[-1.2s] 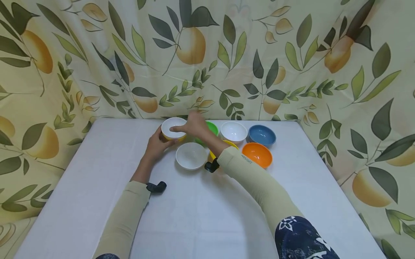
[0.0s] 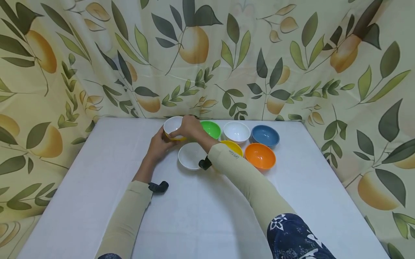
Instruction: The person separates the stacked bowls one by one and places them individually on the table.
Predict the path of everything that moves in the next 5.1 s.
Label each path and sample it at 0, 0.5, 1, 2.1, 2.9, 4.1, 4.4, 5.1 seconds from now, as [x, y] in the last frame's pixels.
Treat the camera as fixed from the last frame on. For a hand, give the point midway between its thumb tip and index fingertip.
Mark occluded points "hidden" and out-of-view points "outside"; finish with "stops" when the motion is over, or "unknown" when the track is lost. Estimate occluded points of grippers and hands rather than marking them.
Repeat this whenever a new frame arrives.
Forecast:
small white bowl: [174, 127] [174, 121] [186, 120] [225, 122] [263, 129] [296, 143] [294, 146] [291, 151]
right hand: [184, 131] [183, 125] [194, 123] [234, 125] [271, 132] [303, 145] [303, 149] [299, 157]

